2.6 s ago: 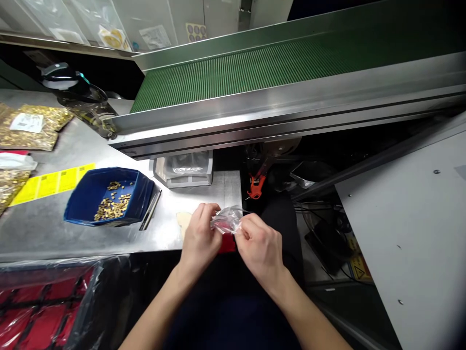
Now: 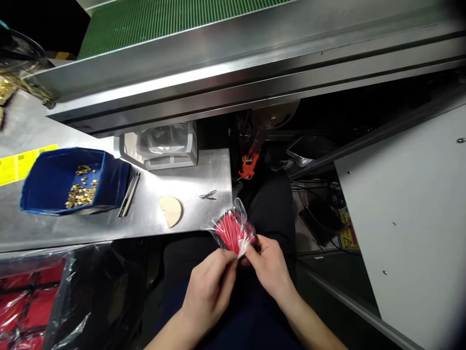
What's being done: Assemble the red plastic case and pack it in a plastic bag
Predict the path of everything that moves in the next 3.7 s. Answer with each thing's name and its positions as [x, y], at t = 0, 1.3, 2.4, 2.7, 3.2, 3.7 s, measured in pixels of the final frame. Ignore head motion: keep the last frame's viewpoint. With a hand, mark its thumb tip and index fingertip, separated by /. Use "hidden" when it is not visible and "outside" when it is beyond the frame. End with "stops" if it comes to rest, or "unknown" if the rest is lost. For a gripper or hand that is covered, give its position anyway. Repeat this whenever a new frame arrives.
red plastic case: [234, 232] [223, 253] [208, 293] [212, 297] [204, 263] [211, 270]
clear plastic bag: [234, 229] [225, 251] [216, 278] [214, 289] [208, 263] [213, 269]
left hand: [234, 269]/[242, 262] [213, 280]/[223, 280] [211, 262]/[230, 268] [218, 262]/[234, 265] [229, 286]/[204, 232] [217, 274]/[210, 240]
right hand: [239, 243]/[240, 252] [233, 262]/[224, 272] [248, 255]/[226, 239] [231, 267]/[215, 262] [210, 259]/[215, 256] [211, 254]/[213, 261]

